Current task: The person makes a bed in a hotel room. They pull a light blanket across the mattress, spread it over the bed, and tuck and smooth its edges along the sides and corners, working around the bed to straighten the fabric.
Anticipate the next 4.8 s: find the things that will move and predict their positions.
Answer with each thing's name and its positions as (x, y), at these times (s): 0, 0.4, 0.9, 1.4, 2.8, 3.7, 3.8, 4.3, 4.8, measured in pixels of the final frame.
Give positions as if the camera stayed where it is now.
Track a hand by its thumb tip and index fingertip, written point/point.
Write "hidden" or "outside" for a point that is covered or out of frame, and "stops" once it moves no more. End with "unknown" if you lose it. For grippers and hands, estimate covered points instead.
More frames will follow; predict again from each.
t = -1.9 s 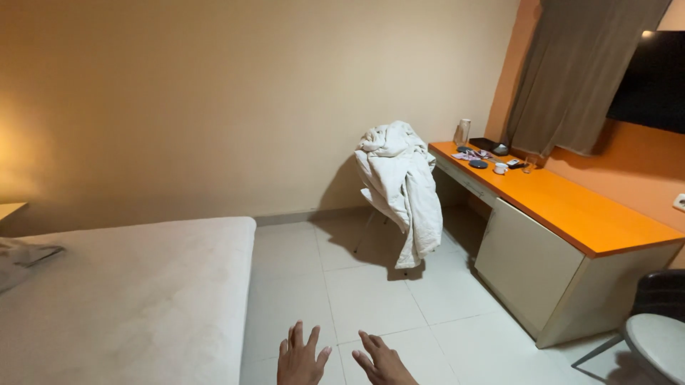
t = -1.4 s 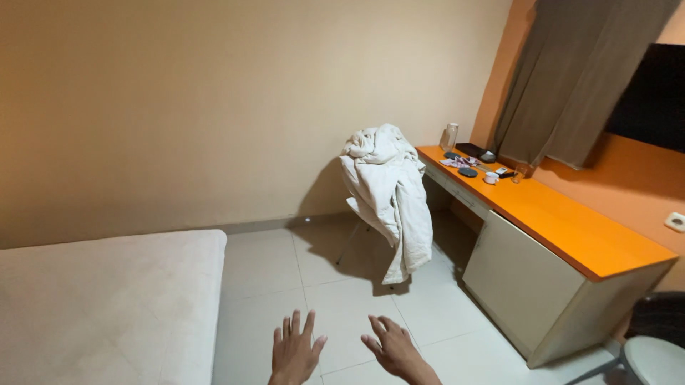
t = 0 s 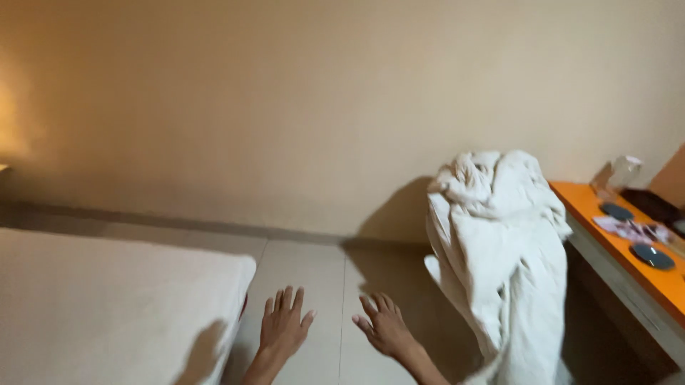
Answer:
left hand: (313, 317)/(299, 293) (310, 252)/(299, 240) (281, 198)/(268, 191) (235, 159)/(222, 155) (86, 135)/(62, 135) outside outside outside outside
right hand: (355, 320)/(363, 299) (351, 257)/(358, 250) (315, 190)/(316, 188) (264, 154)/(262, 154) (113, 115)/(106, 119) outside outside outside outside

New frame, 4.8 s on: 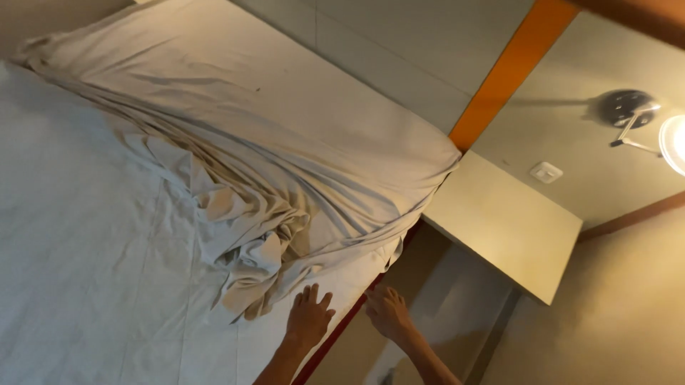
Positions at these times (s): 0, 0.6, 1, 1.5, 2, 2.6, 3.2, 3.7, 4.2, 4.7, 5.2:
light beige blanket: (238, 152) (251, 180) (264, 182) (262, 156) (256, 147) (266, 159) (266, 154) stops
left hand: (332, 310)/(329, 293) (342, 275)/(335, 255) (339, 270)/(331, 247) (334, 264)/(331, 251) (341, 274)/(337, 261) (357, 295)/(353, 287) (348, 289)/(347, 283) (348, 297)/(345, 289) (365, 281)/(365, 266) stops
right hand: (369, 307)/(367, 292) (349, 279)/(351, 257) (345, 268)/(344, 246) (344, 261)/(340, 249) (349, 269)/(345, 259) (360, 287)/(361, 281) (360, 286)/(358, 280) (358, 293)/(352, 286) (374, 268)/(377, 257) (375, 261)/(375, 256) (372, 278)/(369, 275)

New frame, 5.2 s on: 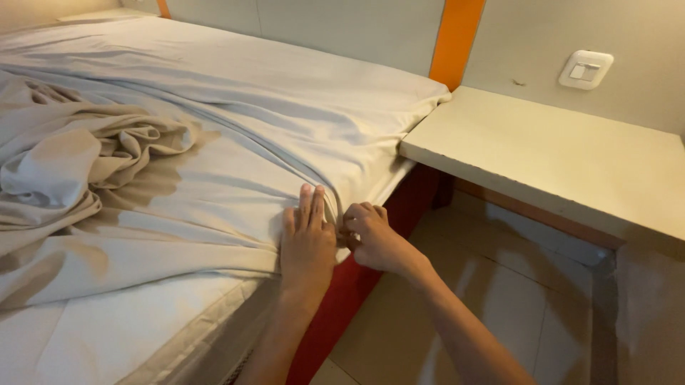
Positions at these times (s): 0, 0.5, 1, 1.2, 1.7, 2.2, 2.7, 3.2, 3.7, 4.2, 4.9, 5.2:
left hand: (328, 240)/(323, 220) (327, 222)/(337, 186) (335, 211)/(334, 199) (333, 209)/(328, 201) (335, 232)/(332, 218) (329, 239)/(327, 229) (322, 260)/(327, 233) (348, 257)/(347, 243) (343, 261)/(339, 258) (342, 253)/(344, 225) (272, 278)/(258, 220) (272, 267)/(261, 233)
right hand: (348, 242)/(341, 236) (358, 214)/(355, 191) (351, 196)/(351, 190) (347, 210)/(347, 197) (359, 218)/(355, 207) (350, 242)/(342, 228) (350, 251)/(349, 221) (359, 271)/(357, 255) (364, 258)/(363, 250) (352, 249)/(351, 236) (290, 266)/(300, 234) (293, 253)/(295, 238)

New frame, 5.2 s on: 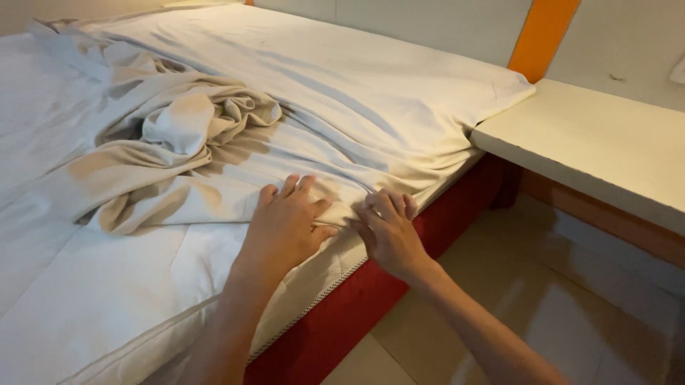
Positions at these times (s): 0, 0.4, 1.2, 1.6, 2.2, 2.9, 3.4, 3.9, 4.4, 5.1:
light beige blanket: (284, 107) (285, 107) (259, 98) (268, 110) (260, 97) (253, 107) (244, 123) (241, 113) (246, 140) (240, 129)
left hand: (335, 235)/(328, 203) (310, 221)/(313, 218) (282, 203)/(265, 172) (227, 173)/(213, 135) (229, 180)/(203, 138) (152, 170)/(151, 172) outside (164, 203)/(150, 177) (270, 185)/(275, 168) (269, 180)/(258, 168)
right hand: (354, 226)/(358, 212) (365, 251)/(367, 244) (310, 222)/(308, 202) (244, 179)/(237, 147) (246, 155)/(231, 119) (187, 179)/(179, 172) (201, 204)/(202, 182) (215, 208)/(231, 202) (285, 191)/(297, 182) (292, 179)/(302, 170)

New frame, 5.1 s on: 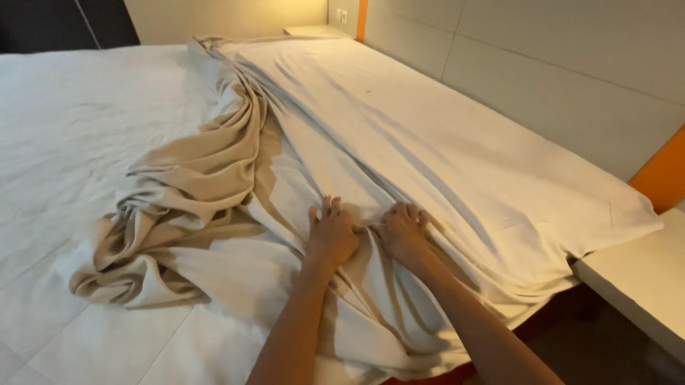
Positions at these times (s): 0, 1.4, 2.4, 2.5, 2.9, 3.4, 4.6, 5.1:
light beige blanket: (337, 171) (329, 177) (322, 172) (324, 174) (328, 173) (337, 178) (340, 201) (340, 208)
left hand: (352, 227)/(344, 211) (338, 225)/(348, 222) (385, 256)/(385, 251) (381, 260)/(381, 259) (377, 280)/(377, 277) (403, 299)/(403, 280) (423, 348)/(432, 323) (413, 336)/(413, 322)
right hand: (374, 229)/(385, 222) (371, 237)/(368, 234) (407, 258)/(410, 255) (405, 266)/(406, 262) (403, 294)/(406, 289) (418, 300)/(426, 284) (452, 338)/(457, 330) (439, 334)/(440, 323)

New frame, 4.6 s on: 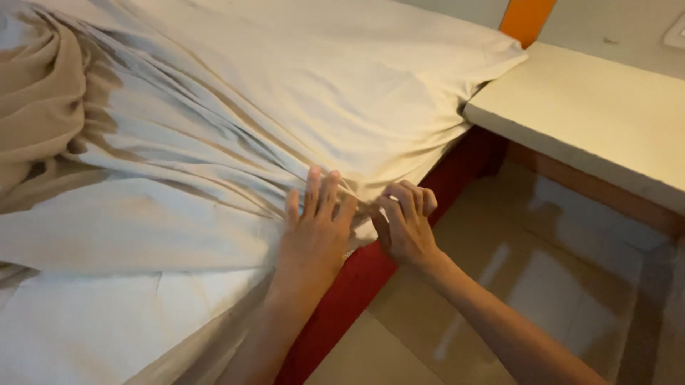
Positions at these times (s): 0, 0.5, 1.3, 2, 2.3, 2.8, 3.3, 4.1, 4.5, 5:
light beige blanket: (209, 107) (214, 118) (220, 124) (213, 116) (212, 118) (213, 110) (218, 106) (189, 85) (206, 50) outside
left hand: (345, 228)/(346, 203) (335, 225)/(332, 213) (339, 250)/(346, 225) (360, 237)/(357, 218) (354, 236)/(355, 215) (298, 200)/(295, 189) (255, 201)/(243, 179) (202, 135)/(207, 127) (167, 141)/(153, 130) (32, 130)/outside
right hand: (371, 215)/(373, 205) (362, 219)/(359, 208) (371, 241)/(362, 226) (383, 240)/(370, 229) (387, 238)/(373, 222) (354, 207)/(352, 193) (374, 164)/(377, 151) (293, 127)/(301, 130) (300, 112)/(305, 102) (237, 129)/(229, 107)

